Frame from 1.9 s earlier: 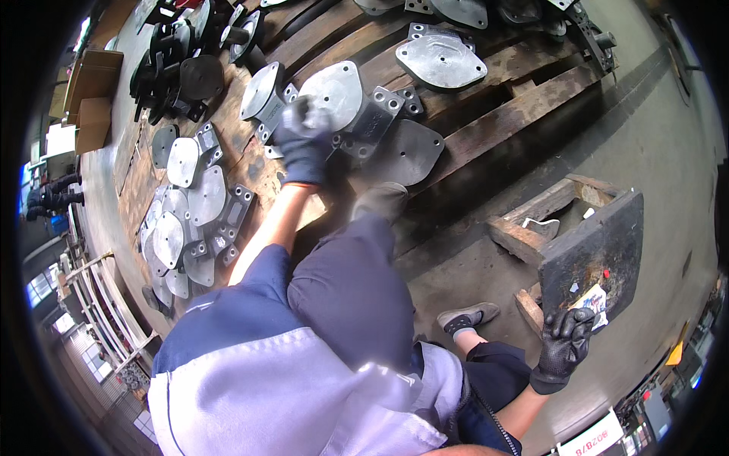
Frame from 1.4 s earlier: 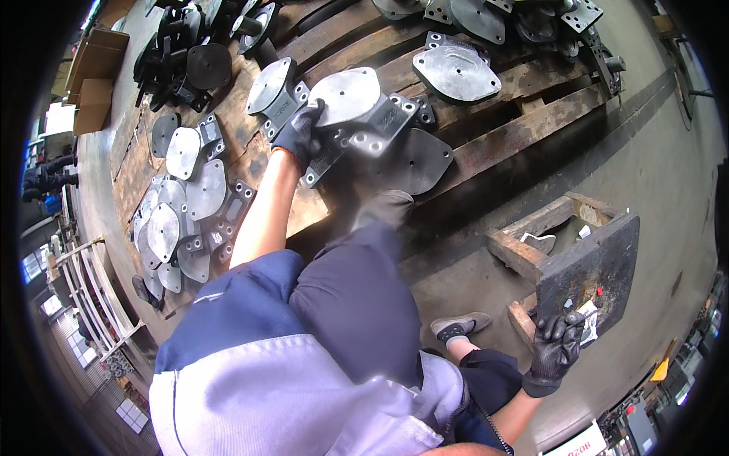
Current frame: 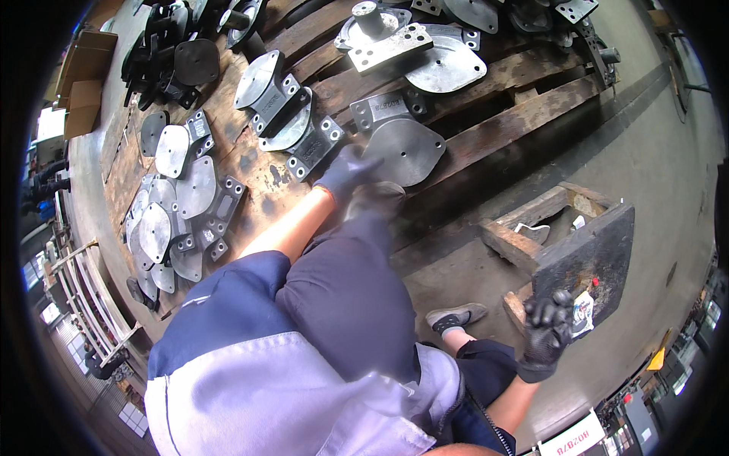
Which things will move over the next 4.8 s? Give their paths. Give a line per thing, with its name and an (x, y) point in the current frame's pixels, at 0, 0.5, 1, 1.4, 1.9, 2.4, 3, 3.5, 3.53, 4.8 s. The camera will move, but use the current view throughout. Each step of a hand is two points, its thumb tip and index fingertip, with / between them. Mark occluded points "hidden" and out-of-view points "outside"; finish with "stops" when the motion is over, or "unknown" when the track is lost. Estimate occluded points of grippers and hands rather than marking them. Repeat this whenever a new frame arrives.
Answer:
dull gray metal bracket with oval flange: (400, 144) (410, 142) (400, 149) (418, 131) (429, 122) (427, 133) (452, 174) stops
gray metal bracket with oval flange and dark base: (447, 64) (447, 64) (447, 64) (447, 64) (447, 64) (447, 64) (447, 64) (447, 64) (447, 64) (496, 142)
small flat metal scraper: hidden (473, 178) (466, 169) (466, 178) (495, 155) (489, 144) (552, 215) (553, 281) (554, 280) hidden
left hand: (376, 159)/(366, 153) (389, 152)/(391, 152) (393, 158)/(385, 158) (440, 146)/(424, 151) (400, 115)/(371, 97) (400, 126)/(374, 123) (359, 89)/(343, 69) (427, 87)/(440, 101) (423, 84)/(444, 101) (485, 166)/(479, 156)
right hand: (567, 313)/(558, 297) (470, 194)/(463, 184) (458, 186)/(447, 176) (456, 188)/(449, 175) (487, 163)/(481, 150) (482, 151)/(475, 143) (541, 238)/(532, 221) (545, 296)/(534, 288) (545, 296)/(535, 288) (492, 191)/(489, 177)

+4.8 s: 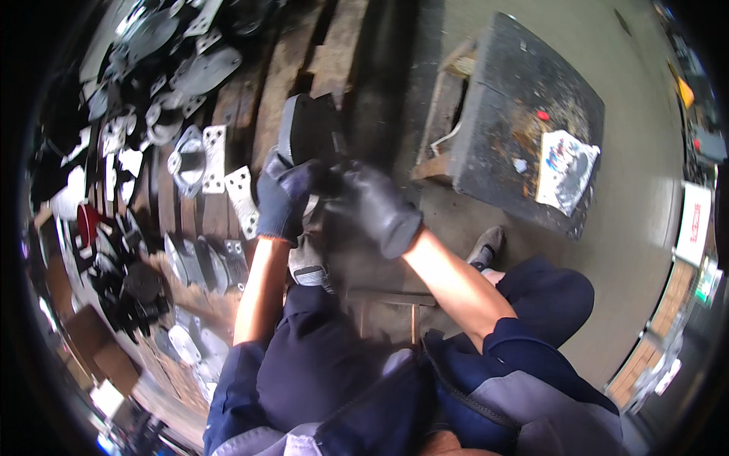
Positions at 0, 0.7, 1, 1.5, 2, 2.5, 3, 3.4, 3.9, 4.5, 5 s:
gray metal bracket with oval flange and dark base: (310, 135) (497, 160) (454, 146) (454, 118) (459, 122) (463, 124) (469, 124) (469, 124) (470, 123) (472, 124) (469, 119)
small flat metal scraper: hidden (541, 239) (496, 230) (542, 225) (576, 217) (577, 205) (568, 204) (576, 204) (572, 206) (568, 204) (564, 198)
left hand: (315, 166)/(310, 161) (423, 161)/(452, 149) (404, 136)/(418, 131) (432, 65)/(431, 76) (429, 85)/(428, 69) (440, 83)/(428, 67) (447, 78)/(438, 63) (448, 77)/(439, 61) (449, 81)/(441, 63) (450, 79)/(442, 61) (449, 69)/(443, 61)
right hand: (351, 169)/(338, 162) (529, 264)/(521, 245) (493, 248)/(491, 229) (542, 253)/(539, 236) (578, 232)/(583, 225) (579, 213)/(581, 205) (573, 211)/(573, 204) (581, 211)/(578, 208) (573, 211)/(573, 209) (569, 208)/(572, 201) (567, 203)/(564, 194)

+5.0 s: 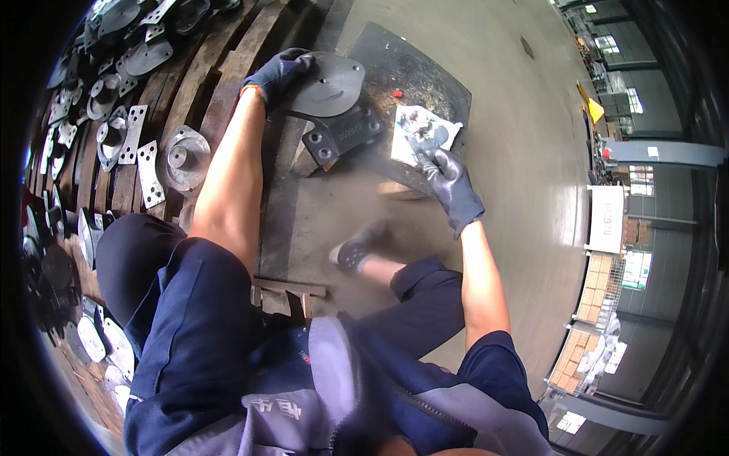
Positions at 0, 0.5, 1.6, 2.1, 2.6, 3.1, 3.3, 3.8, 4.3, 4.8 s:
small flat metal scraper: (423, 158) (350, 96) (355, 93) (374, 109) (369, 112) (357, 116) (348, 113) (330, 115) (355, 105) (355, 108)
right hand: (426, 162)/(422, 154) (377, 113)/(364, 102) (369, 85)/(375, 79) (381, 117)/(374, 101) (372, 121)/(367, 108) (363, 125)/(360, 114) (359, 130)/(354, 116) (349, 132)/(341, 121) (374, 123)/(369, 114) (366, 120)/(363, 112)

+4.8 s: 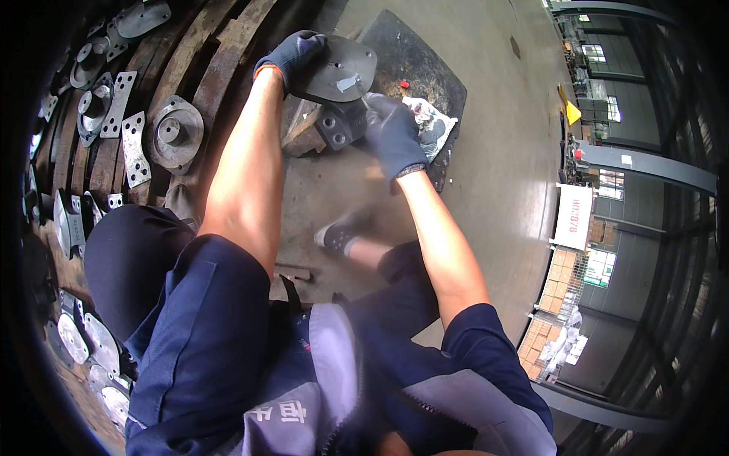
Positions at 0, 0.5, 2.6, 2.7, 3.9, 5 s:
small flat metal scraper: (363, 95) (350, 93) (402, 132) (400, 126) (344, 71) (340, 74)
left hand: (327, 41)/(326, 42) (327, 40)/(326, 41) (295, 42)/(300, 53) (293, 40)/(303, 52) (292, 44)/(311, 61) (296, 44)/(310, 61)
right hand: (374, 107)/(371, 99) (362, 116)/(360, 103) (412, 150)/(408, 140) (410, 145)/(406, 133) (357, 91)/(353, 79) (345, 86)/(348, 91)

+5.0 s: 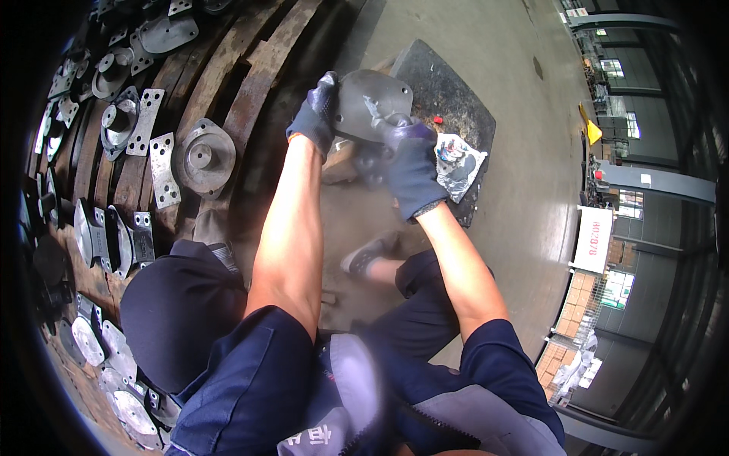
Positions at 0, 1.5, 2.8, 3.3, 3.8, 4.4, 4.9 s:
right hand: (381, 124)/(383, 129) (396, 120)/(384, 105) (390, 136)/(378, 117) (391, 121)/(386, 111) (392, 112)/(388, 106) (390, 120)/(387, 111) (396, 121)/(393, 111)

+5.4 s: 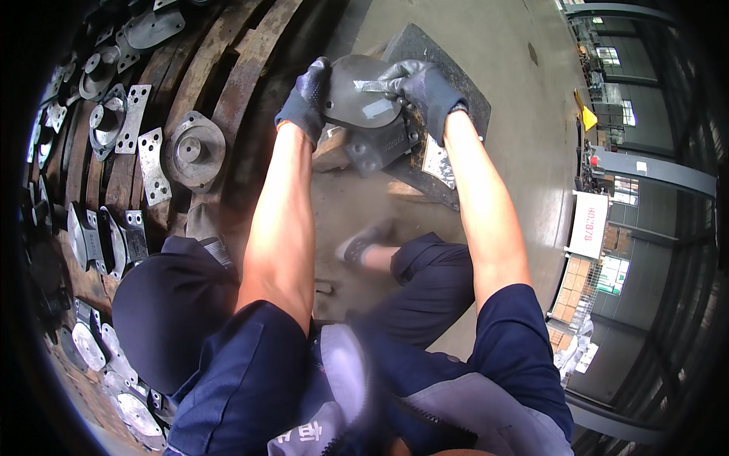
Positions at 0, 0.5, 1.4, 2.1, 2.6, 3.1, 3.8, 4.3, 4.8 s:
gray metal bracket with oval flange and dark base: (366, 103) (366, 102) (364, 98) (362, 100) (362, 100) (359, 102) (355, 101) (340, 92) (329, 88)
small flat metal scraper: (371, 85) (387, 79) (364, 95) (366, 97) (380, 116) (412, 147) (455, 191) (458, 179) (460, 175)
left hand: (321, 61)/(338, 70) (322, 60)/(338, 71) (325, 59)/(339, 73) (322, 61)/(339, 73) (322, 58)/(334, 71) (316, 55)/(336, 66) (305, 54)/(330, 68) (318, 66)/(313, 65) (305, 91)/(293, 55)
right hand: (386, 84)/(383, 82) (404, 81)/(399, 74) (368, 125)/(370, 114) (376, 113)/(372, 118) (394, 133)/(384, 118) (426, 166)/(424, 151) (458, 191)/(451, 186) (465, 188)/(466, 184) (466, 187)/(465, 176)

